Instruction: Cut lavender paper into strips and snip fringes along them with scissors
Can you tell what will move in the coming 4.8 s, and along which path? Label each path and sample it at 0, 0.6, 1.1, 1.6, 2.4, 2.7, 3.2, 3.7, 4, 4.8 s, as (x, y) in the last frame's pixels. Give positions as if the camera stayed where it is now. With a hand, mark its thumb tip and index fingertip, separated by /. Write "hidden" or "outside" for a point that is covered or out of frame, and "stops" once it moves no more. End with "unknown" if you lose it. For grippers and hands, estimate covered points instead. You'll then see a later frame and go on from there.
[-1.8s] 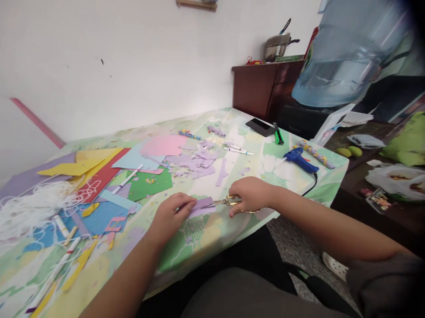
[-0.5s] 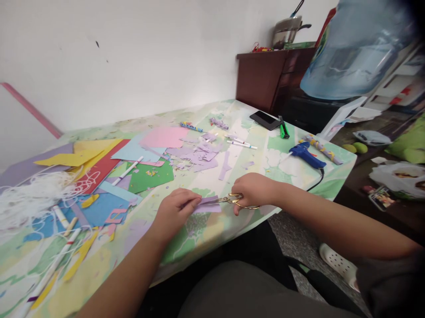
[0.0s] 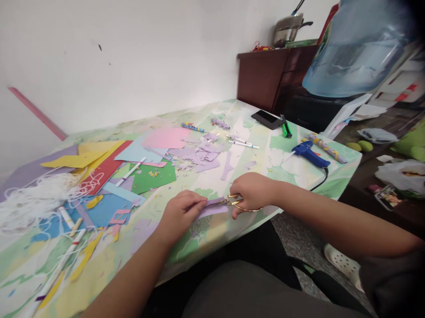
gold-handled scissors: (228, 201) (226, 201) (223, 203) (220, 199) (214, 191) (209, 211) (233, 181) (241, 155) (189, 174) (199, 170)
short lavender paper piece: (211, 202) (209, 202) (210, 203) (207, 201) (177, 179) (167, 176) (150, 171) (170, 180) (182, 189) (178, 188)
long lavender paper strip: (213, 210) (212, 210) (211, 212) (208, 208) (195, 221) (191, 222) (207, 195) (231, 161) (252, 165) (252, 165)
left hand: (205, 203)/(209, 204) (203, 202)/(206, 202) (204, 202)/(207, 200) (204, 200)/(206, 198) (174, 183)/(173, 179) (166, 184)/(156, 170) (154, 176)/(153, 170) (170, 181)/(175, 182) (184, 189)/(188, 192) (186, 175)/(187, 176)
right hand: (232, 219)/(240, 200) (230, 218)/(239, 201) (225, 221)/(233, 202) (221, 218)/(231, 201) (215, 210)/(225, 196) (218, 212)/(218, 209) (238, 181)/(241, 184) (237, 165)/(246, 165) (182, 186)/(186, 185) (195, 183)/(203, 178)

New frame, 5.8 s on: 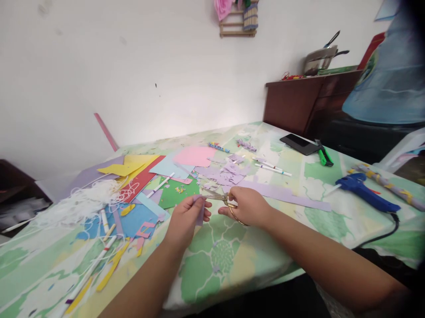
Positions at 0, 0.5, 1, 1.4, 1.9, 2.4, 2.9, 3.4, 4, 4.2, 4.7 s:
gold-handled scissors: (225, 199) (223, 204) (223, 205) (223, 207) (226, 197) (223, 204) (222, 207) stops
left hand: (205, 198)/(208, 202) (207, 204)/(211, 206) (209, 206)/(213, 213) (207, 207)/(212, 217) (209, 204)/(211, 207) (206, 200)/(208, 202) (209, 205)/(214, 208) stops
right hand: (221, 211)/(231, 201) (220, 220)/(231, 207) (219, 224)/(233, 213) (220, 226)/(232, 212) (222, 210)/(237, 206) (219, 220)/(230, 209) (218, 224)/(232, 215) (219, 224)/(232, 215) (220, 226)/(235, 217) stops

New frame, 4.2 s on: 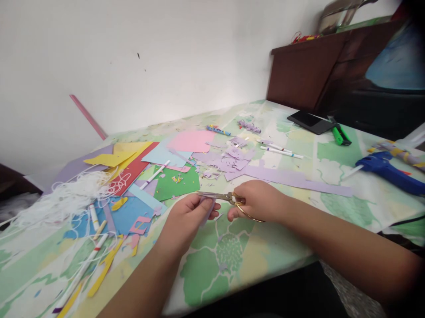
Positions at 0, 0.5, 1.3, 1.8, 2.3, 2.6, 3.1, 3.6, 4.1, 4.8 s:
short lavender paper piece: (209, 207) (208, 207) (207, 200) (207, 202) (206, 199) (206, 195) (206, 200) (206, 196) stops

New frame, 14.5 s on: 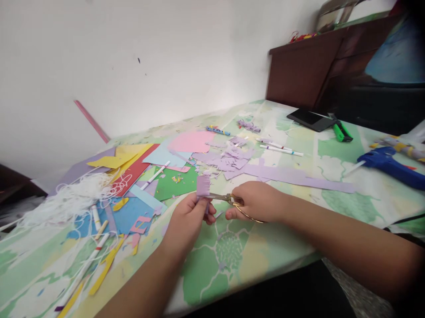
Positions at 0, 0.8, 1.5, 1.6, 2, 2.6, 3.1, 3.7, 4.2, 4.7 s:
left hand: (209, 197)/(212, 205) (212, 196)/(214, 204) (213, 200)/(212, 210) (213, 200)/(211, 211) (211, 198)/(211, 209) (209, 201)/(204, 212) (207, 199)/(205, 211) (209, 199)/(210, 210) (207, 200)/(203, 212) (205, 202)/(203, 211)

